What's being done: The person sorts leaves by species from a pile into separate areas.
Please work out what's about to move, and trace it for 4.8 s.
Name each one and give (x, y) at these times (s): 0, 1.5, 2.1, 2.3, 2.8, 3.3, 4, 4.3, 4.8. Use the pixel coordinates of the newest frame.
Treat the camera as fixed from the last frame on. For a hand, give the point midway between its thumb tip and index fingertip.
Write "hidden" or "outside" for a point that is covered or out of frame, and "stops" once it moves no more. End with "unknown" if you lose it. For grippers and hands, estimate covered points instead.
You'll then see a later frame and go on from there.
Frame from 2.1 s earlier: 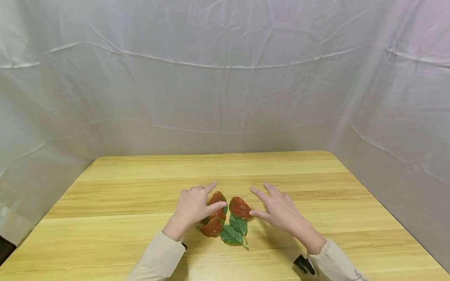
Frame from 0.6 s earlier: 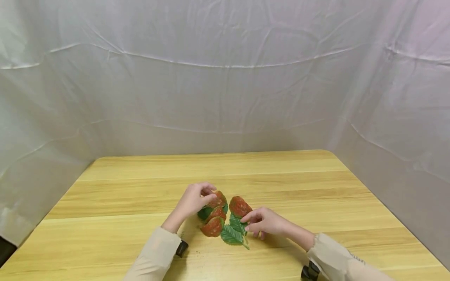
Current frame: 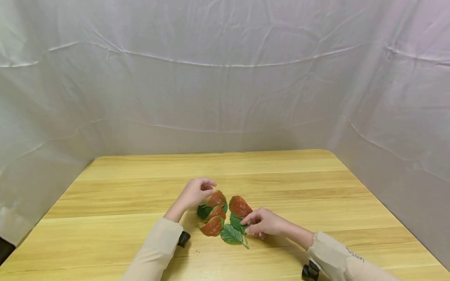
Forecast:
small red leaf: (217, 198) (215, 193) (200, 186) (193, 185) (177, 181) (163, 180) (159, 185) stops
left hand: (217, 189) (213, 192) (198, 186) (192, 184) (175, 181) (161, 180) (157, 183) (155, 182) (159, 172)

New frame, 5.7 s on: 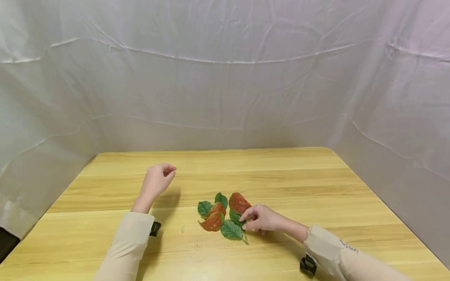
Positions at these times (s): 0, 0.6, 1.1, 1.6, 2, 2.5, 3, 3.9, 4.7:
green serrated leaf: (236, 217) (236, 217) (236, 217) (235, 217) (235, 217) (236, 217) (236, 217) (239, 216) (246, 218)
left hand: (177, 171) (190, 175) (200, 181) (212, 196) (218, 206) (220, 215) (218, 216) (215, 216) (214, 214)

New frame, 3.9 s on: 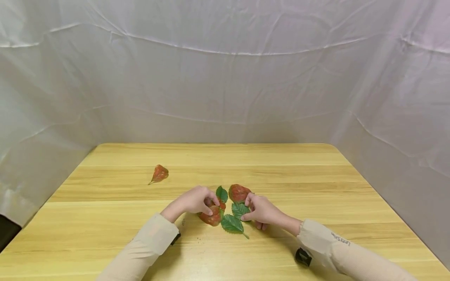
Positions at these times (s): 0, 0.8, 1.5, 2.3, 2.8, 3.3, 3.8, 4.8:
green serrated leaf: (240, 211) (247, 213) (260, 210) (265, 186) (260, 175) stops
right hand: (245, 213) (252, 218) (266, 212) (270, 191) (266, 179) (264, 174) (263, 174) (267, 179)

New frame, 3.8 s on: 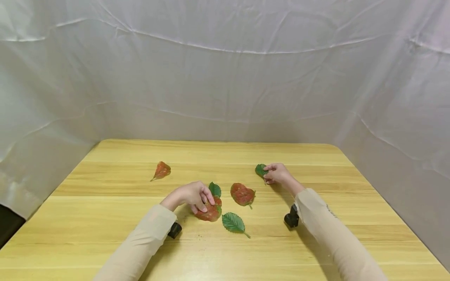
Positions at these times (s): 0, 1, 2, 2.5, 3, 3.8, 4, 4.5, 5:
left hand: (211, 208) (211, 208) (211, 208) (212, 208) (212, 208) (211, 202) (211, 201) (210, 200) (212, 195)
right hand: (265, 173) (269, 178) (255, 199) (245, 214) (240, 223) (240, 228) stops

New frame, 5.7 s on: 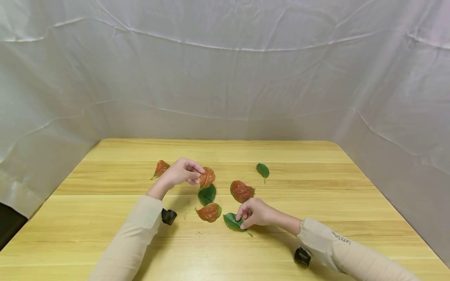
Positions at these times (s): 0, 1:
orange-red veined leaf: (207, 177) (185, 166)
left hand: (202, 175) (181, 162)

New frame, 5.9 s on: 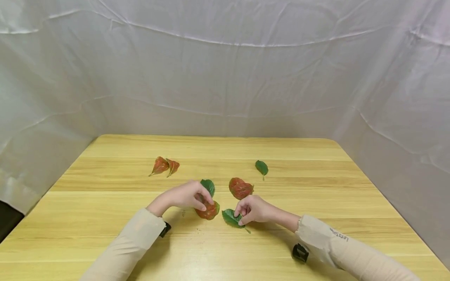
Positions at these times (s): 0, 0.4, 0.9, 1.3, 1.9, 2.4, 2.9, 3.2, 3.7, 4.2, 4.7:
red leaf with green edge: (208, 211) (205, 214) (203, 216) stops
small green leaf: (208, 187) (208, 187) (208, 187) (208, 187) (208, 187) (208, 187) (206, 187) (206, 187) (207, 187) (208, 181) (220, 172)
left hand: (210, 208) (207, 211) (205, 213) (204, 214) stops
right hand: (239, 221) (239, 221) (239, 221) (239, 221) (232, 208) (216, 190) (210, 184) (208, 186) (210, 189) (212, 182) (223, 174)

